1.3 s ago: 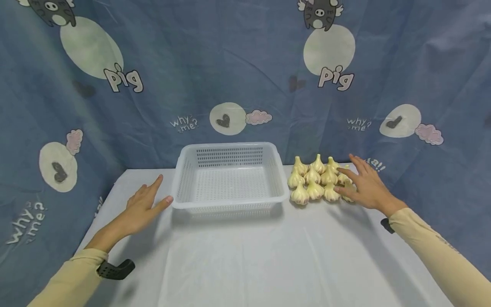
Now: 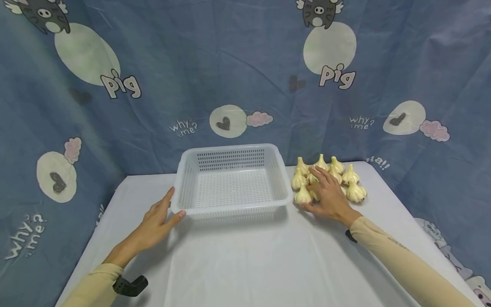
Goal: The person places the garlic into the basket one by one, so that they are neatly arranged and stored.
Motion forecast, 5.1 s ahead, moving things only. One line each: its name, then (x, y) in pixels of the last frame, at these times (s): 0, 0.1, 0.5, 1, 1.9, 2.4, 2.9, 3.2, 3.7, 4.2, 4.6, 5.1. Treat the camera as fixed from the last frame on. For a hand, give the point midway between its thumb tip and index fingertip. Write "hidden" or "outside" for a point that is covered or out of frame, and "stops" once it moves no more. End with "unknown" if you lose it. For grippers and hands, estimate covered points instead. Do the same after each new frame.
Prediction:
garlic bulb: (303, 196) (303, 196) (302, 195) (302, 178) (284, 151) (261, 152) (242, 152) (235, 154) (223, 157) (212, 162) (206, 166) (202, 171)
right hand: (296, 197) (296, 197) (295, 196) (296, 180) (277, 153) (254, 153) (237, 154) (229, 155) (218, 158) (207, 163) (203, 166) (198, 170)

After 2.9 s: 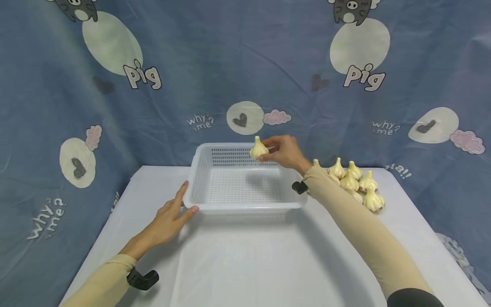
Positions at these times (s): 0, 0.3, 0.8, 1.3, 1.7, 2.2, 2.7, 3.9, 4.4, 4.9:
garlic bulb: (259, 150) (251, 152) (238, 154) (227, 158) (221, 162) (216, 167) stops
right hand: (253, 152) (245, 153) (233, 155) (222, 159) (217, 162) (212, 166) (214, 166) (213, 170) (215, 168) (249, 156)

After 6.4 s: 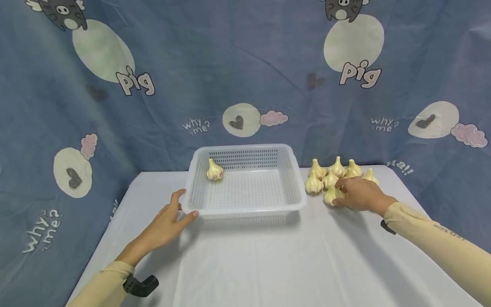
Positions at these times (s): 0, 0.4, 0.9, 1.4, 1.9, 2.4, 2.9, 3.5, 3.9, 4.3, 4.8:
garlic bulb: (332, 196) (331, 197) (331, 197) (327, 197) (326, 197) (326, 188) (321, 169) (292, 162) (276, 161) (257, 165) (245, 167)
right hand: (326, 197) (323, 200) (323, 199) (320, 203) (318, 202) (316, 189) (312, 172) (284, 163) (268, 162) (249, 167) (238, 171)

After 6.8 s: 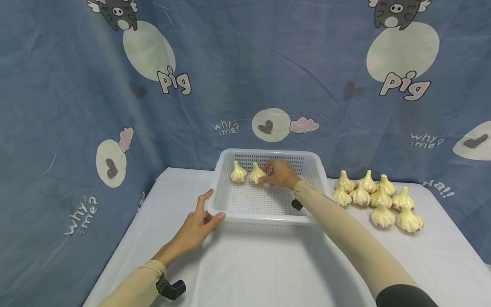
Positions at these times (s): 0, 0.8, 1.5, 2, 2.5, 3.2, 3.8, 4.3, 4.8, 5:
right hand: (254, 176) (253, 177) (253, 178) (253, 178) (260, 169) (326, 159) (370, 195) (375, 212) (372, 215) (371, 215)

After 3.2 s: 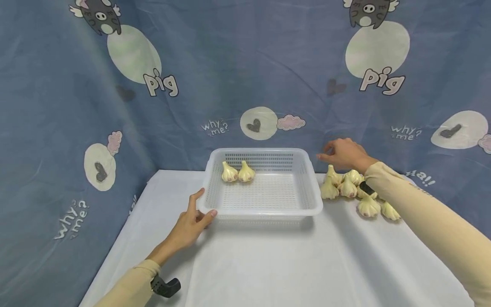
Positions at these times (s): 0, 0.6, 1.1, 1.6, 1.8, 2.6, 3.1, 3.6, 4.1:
garlic bulb: (369, 206) (369, 206) (369, 206) (368, 208) (367, 208) (366, 209) (351, 183) (324, 161) (297, 158)
right hand: (312, 155) (355, 188) (361, 204) (358, 206) (357, 207) (358, 213) (342, 191) (316, 167) (291, 166)

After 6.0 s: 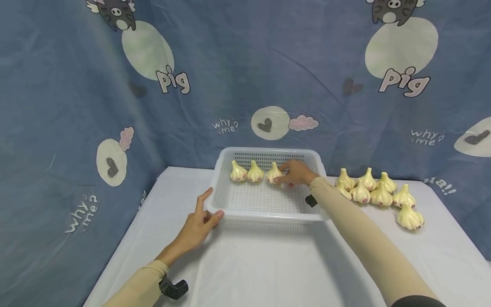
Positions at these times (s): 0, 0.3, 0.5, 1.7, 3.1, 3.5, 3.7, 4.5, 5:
right hand: (269, 175) (269, 175) (269, 175) (267, 175) (394, 189) (405, 209) (404, 215) stops

